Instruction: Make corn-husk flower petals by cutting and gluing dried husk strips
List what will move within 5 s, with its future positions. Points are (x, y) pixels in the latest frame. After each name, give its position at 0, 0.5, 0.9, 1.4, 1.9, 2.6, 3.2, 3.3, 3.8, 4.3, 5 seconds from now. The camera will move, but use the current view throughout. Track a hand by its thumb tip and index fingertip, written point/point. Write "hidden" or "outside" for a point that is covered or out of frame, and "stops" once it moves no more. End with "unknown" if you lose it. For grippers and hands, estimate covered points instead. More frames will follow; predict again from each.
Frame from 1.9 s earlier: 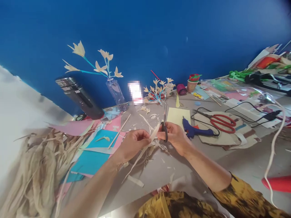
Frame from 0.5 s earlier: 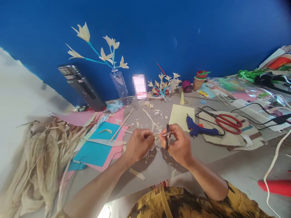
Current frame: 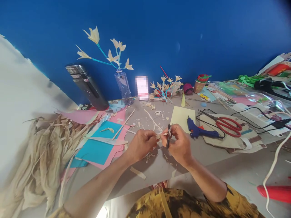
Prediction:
black-handled scissors: (169, 131) (169, 132) (169, 131) (155, 157) (173, 124) (167, 137) (162, 141) stops
corn husk petal piece: (159, 138) (158, 139) (159, 137) (158, 134) (161, 132) (154, 124) (153, 126) stops
left hand: (155, 140)/(157, 147) (159, 142)/(159, 146) (156, 140)/(156, 144) (159, 133)/(159, 140) (165, 142)/(161, 145) (155, 129)/(152, 131) (155, 129)/(152, 133) stops
right hand: (164, 138)/(166, 135) (162, 136)/(166, 134) (165, 136)/(167, 134) (160, 144)/(157, 147) (164, 133)/(166, 130) (164, 141)/(160, 146) (157, 145)/(163, 158) (157, 145)/(163, 159) (156, 147)/(164, 160) stops

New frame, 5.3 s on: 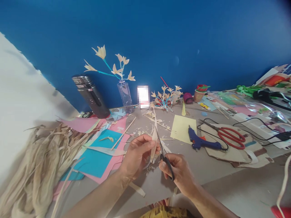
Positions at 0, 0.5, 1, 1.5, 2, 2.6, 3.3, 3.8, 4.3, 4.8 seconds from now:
black-handled scissors: (163, 154) (164, 155) (165, 155) (170, 159) (175, 166) (176, 170) (178, 173) (179, 176) (181, 166) (178, 143)
corn husk petal piece: (154, 139) (153, 141) (154, 142) (155, 142) (158, 149) (157, 153) (156, 157) (156, 161) (157, 160) (163, 153)
left hand: (156, 142)/(151, 146) (155, 143)/(151, 146) (156, 145)/(153, 148) (154, 143)/(151, 146) (157, 149)/(150, 152) (156, 151)/(149, 154) (156, 155)/(149, 156) (154, 159)/(148, 160) (155, 159)/(149, 159) (164, 154)/(158, 156)
right hand: (157, 163)/(167, 176) (159, 161)/(167, 177) (159, 161)/(168, 176) (165, 167)/(176, 180) (177, 177)/(180, 188) (176, 183)/(186, 191) (179, 188)/(188, 196) (180, 191)/(191, 197) (181, 181)/(191, 185) (163, 153)/(166, 150)

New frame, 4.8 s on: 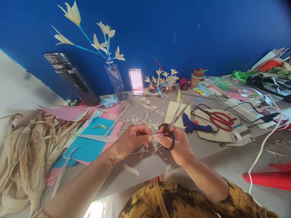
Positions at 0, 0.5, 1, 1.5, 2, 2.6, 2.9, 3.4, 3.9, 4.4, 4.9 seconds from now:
black-handled scissors: (171, 127) (178, 126) (179, 124) (173, 127) (174, 125) (169, 143) (167, 145) (167, 146) (163, 145) (164, 126) (159, 141)
corn husk petal piece: (156, 137) (158, 140) (158, 139) (158, 140) (159, 138) (148, 126) (153, 129) (153, 130) (146, 131) (150, 130) (145, 129)
left hand: (156, 138)/(150, 141) (156, 140)/(151, 143) (156, 140)/(151, 144) (158, 145)/(154, 146) (158, 141)/(155, 142) (148, 130)/(142, 130) (152, 134)/(145, 131) (150, 136)/(146, 129) (150, 132)/(145, 135) (152, 129)/(147, 134) (145, 124)/(141, 129)
right hand: (155, 138)/(159, 134) (177, 135)/(168, 134) (171, 135)/(169, 134) (162, 140)/(163, 136) (162, 137)/(164, 133) (166, 160)/(168, 155) (164, 164)/(171, 160) (163, 159)/(178, 156) (165, 154)/(179, 151) (149, 135)/(153, 130) (153, 153)/(157, 155)

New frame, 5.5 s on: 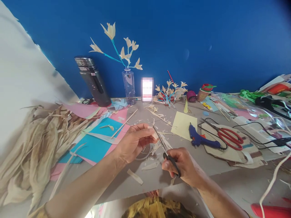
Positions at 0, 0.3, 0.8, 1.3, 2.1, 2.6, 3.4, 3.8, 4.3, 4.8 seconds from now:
black-handled scissors: (167, 154) (170, 147) (162, 147) (164, 147) (164, 148) (174, 142) (179, 136) (183, 135) (177, 138) (165, 150)
corn husk petal piece: (155, 135) (157, 129) (159, 132) (160, 132) (159, 132) (161, 134) (165, 144) (163, 136) (160, 135) (155, 133)
left hand: (157, 131)/(152, 135) (157, 129)/(151, 130) (160, 133)/(154, 138) (161, 134)/(155, 139) (159, 135)/(155, 139) (161, 135)/(156, 139) (166, 143)/(162, 147) (166, 141)/(164, 139) (164, 139)/(161, 141) (158, 136)/(155, 139)
right hand: (159, 165)/(171, 172) (168, 153)/(162, 162) (156, 152)/(158, 164) (159, 152)/(160, 164) (159, 154)/(162, 167) (162, 147)/(163, 152) (165, 144)/(168, 143) (167, 138)/(170, 137) (162, 140)/(166, 140) (163, 158)/(166, 168)

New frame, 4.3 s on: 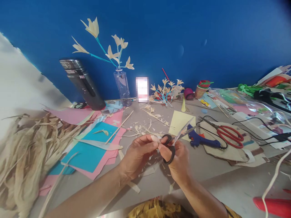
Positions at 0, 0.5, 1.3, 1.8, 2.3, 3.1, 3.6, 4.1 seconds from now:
black-handled scissors: (174, 142) (162, 156) (162, 156) (163, 159) (164, 162) (169, 163) (167, 164) (172, 142)
corn husk petal piece: (155, 139) (150, 138) (150, 138) (151, 141) (151, 142) (153, 145) (153, 147) (156, 145)
left hand: (160, 144)/(157, 146) (153, 141)/(150, 144) (154, 143)/(151, 146) (154, 145)/(150, 148) (154, 149)/(151, 150) (157, 151)/(152, 152) (157, 152)/(152, 154) (160, 147)/(155, 150)
right hand: (158, 145)/(162, 144) (159, 166)/(163, 175) (155, 168)/(167, 176) (158, 171)/(169, 181) (161, 174)/(171, 185) (168, 177)/(176, 187) (164, 178)/(176, 188) (157, 151)/(160, 148)

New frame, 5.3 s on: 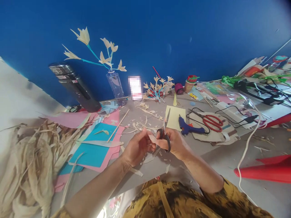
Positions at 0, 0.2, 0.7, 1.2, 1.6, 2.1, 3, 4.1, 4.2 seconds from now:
black-handled scissors: (164, 131) (161, 132) (160, 128) (162, 127) (171, 141) (172, 142) (169, 145) stops
corn husk petal piece: (153, 139) (151, 140) (153, 139) (149, 130) (139, 121) (143, 114) (143, 108) (133, 103) (132, 103)
left hand: (150, 131)/(153, 139) (154, 141)/(150, 143) (152, 136)/(149, 139) (153, 134)/(150, 136) (142, 124)/(138, 125) (145, 117)/(141, 118) (145, 108)/(142, 110) (136, 105)/(132, 107) (135, 105)/(132, 107)
right hand: (153, 144)/(158, 140) (152, 145)/(156, 141) (155, 142)/(156, 138) (154, 136)/(157, 135) (173, 149)/(175, 144) (175, 152)/(179, 149) (179, 151)/(177, 149) stops

